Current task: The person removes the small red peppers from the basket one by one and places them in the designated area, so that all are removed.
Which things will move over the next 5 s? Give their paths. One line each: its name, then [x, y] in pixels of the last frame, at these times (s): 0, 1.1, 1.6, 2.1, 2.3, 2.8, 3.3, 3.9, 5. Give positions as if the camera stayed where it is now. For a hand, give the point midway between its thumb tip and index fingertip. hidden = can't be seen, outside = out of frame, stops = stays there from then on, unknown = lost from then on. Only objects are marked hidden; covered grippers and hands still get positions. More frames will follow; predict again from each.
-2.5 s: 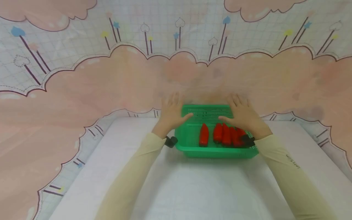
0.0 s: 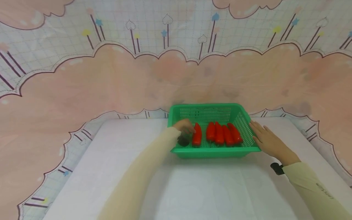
small red pepper: [197, 136] [201, 136] [200, 135] [200, 135] [200, 135] [201, 132] [202, 127] [204, 116] [200, 119]
left hand: [191, 132] [195, 133] [197, 134] [196, 133] [195, 132] [197, 130] [198, 123] [199, 113] [197, 114]

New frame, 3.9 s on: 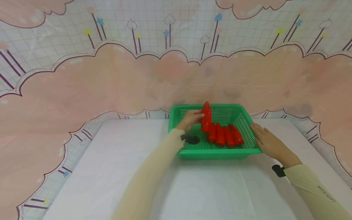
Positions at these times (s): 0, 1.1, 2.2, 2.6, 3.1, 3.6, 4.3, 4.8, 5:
small red pepper: [206, 117] [204, 120] [162, 107] [149, 111] [148, 120] [150, 125] [152, 127] stops
left hand: [201, 113] [199, 115] [157, 103] [145, 108] [143, 117] [144, 122] [144, 125] stops

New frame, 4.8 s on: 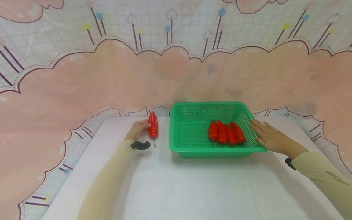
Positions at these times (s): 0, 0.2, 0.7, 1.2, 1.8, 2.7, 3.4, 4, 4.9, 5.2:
left hand: [146, 122] [147, 122] [148, 124] [146, 125] [145, 125] [140, 121] [135, 115] [148, 108] [188, 104] [194, 105]

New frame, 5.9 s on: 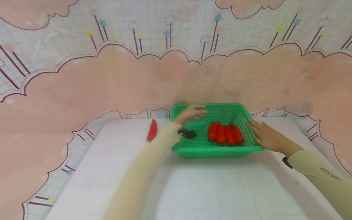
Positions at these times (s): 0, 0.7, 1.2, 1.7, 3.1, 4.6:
left hand: [202, 110] [207, 115] [207, 120] [208, 124] [209, 128] [210, 130]

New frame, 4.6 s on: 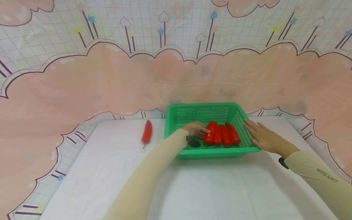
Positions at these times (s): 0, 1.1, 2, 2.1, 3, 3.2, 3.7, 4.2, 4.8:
small red pepper: [210, 133] [210, 121] [210, 111] [209, 110] [189, 102] [180, 100] [159, 106] [146, 112] [134, 118]
left hand: [206, 131] [205, 120] [204, 110] [204, 109] [184, 102] [174, 101] [152, 106] [139, 112] [130, 119]

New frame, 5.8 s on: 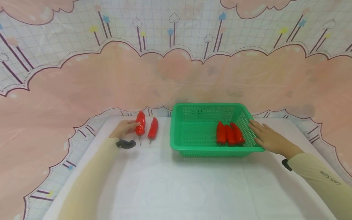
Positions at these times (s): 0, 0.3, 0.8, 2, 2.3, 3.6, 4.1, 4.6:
left hand: [135, 122] [136, 124] [137, 125] [138, 127] [137, 126] [131, 125] [132, 110] [147, 105]

